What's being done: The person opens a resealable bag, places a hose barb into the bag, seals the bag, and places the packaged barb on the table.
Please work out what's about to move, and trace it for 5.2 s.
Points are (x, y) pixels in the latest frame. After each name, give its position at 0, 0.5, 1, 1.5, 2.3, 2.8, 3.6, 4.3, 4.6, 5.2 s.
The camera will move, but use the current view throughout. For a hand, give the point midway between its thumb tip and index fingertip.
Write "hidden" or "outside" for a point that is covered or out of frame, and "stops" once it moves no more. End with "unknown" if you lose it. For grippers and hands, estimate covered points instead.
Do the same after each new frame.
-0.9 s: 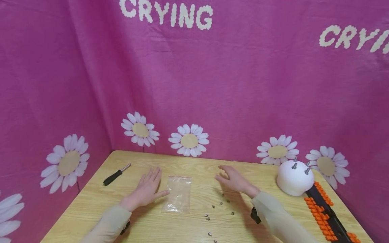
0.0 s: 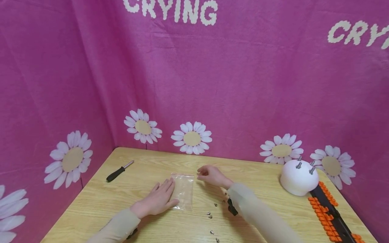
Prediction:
clear resealable plastic bag: (182, 192) (183, 193) (184, 193) (184, 193) (184, 192) (184, 194) (185, 194) (187, 200) stops
left hand: (180, 188) (181, 190) (182, 189) (182, 191) (184, 192) (185, 193) (188, 190) (193, 188) stops
right hand: (200, 172) (196, 175) (196, 175) (194, 177) (195, 184) (194, 189) stops

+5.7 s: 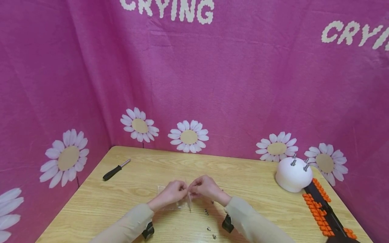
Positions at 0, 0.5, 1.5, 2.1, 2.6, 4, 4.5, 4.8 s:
clear resealable plastic bag: (184, 200) (183, 199) (186, 194) (185, 190) (184, 193) stops
left hand: (190, 189) (191, 187) (187, 185) (181, 181) (188, 178) (192, 188) stops
right hand: (192, 187) (192, 186) (197, 184) (201, 184) (199, 185) (198, 187) (199, 190) (206, 185)

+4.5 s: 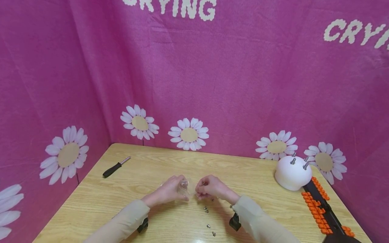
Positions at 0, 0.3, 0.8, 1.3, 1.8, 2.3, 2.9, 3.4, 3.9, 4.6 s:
small metal hose barb: hidden hidden (222, 188) (221, 188) (222, 187) (223, 186) (216, 182) (202, 182) (191, 186) hidden
right hand: (199, 187) (206, 182) (225, 180) (224, 186) (225, 185) (225, 183) (220, 180) (206, 180) (196, 183) (214, 182)

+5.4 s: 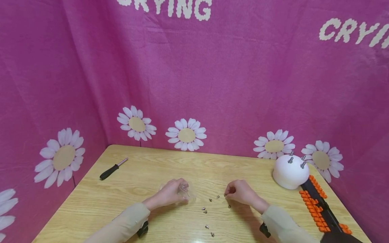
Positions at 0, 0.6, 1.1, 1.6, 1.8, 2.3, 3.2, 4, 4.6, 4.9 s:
small metal hose barb: (225, 195) (223, 194) (217, 187) (201, 185) (194, 187) hidden hidden hidden hidden hidden
small metal hose barb: (218, 197) (218, 197) (218, 197) (218, 197) hidden hidden (218, 195) (217, 195) (203, 187) (195, 188)
right hand: (227, 193) (225, 191) (219, 184) (204, 182) (198, 184) (198, 184) (220, 192) (219, 190) (206, 183) (198, 184)

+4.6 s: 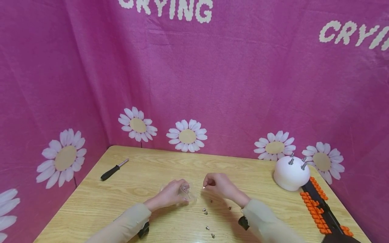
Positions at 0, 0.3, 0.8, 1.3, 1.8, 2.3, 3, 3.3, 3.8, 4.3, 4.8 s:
small metal hose barb: (204, 188) (195, 189) hidden hidden hidden hidden hidden hidden hidden hidden hidden
small metal hose barb: (230, 208) (230, 208) (230, 208) (230, 208) (230, 208) (229, 207) (215, 197) (206, 190) (192, 190) hidden hidden
right hand: (207, 184) (199, 185) (202, 186) (220, 191) (230, 202) (231, 203) (219, 194) (209, 187) (196, 188) (209, 190) (214, 197)

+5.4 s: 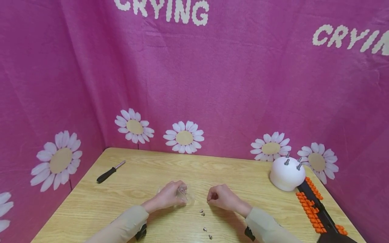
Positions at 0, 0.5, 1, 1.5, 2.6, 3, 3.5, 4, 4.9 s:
small metal hose barb: (208, 202) (202, 194) (190, 192) hidden hidden hidden hidden hidden hidden
small metal hose barb: (201, 211) (201, 211) (201, 211) (201, 211) (201, 211) (200, 202) (190, 192) hidden hidden
right hand: (210, 197) (205, 190) (195, 188) (200, 190) (203, 207) (203, 198) (193, 189) (197, 191) (205, 211)

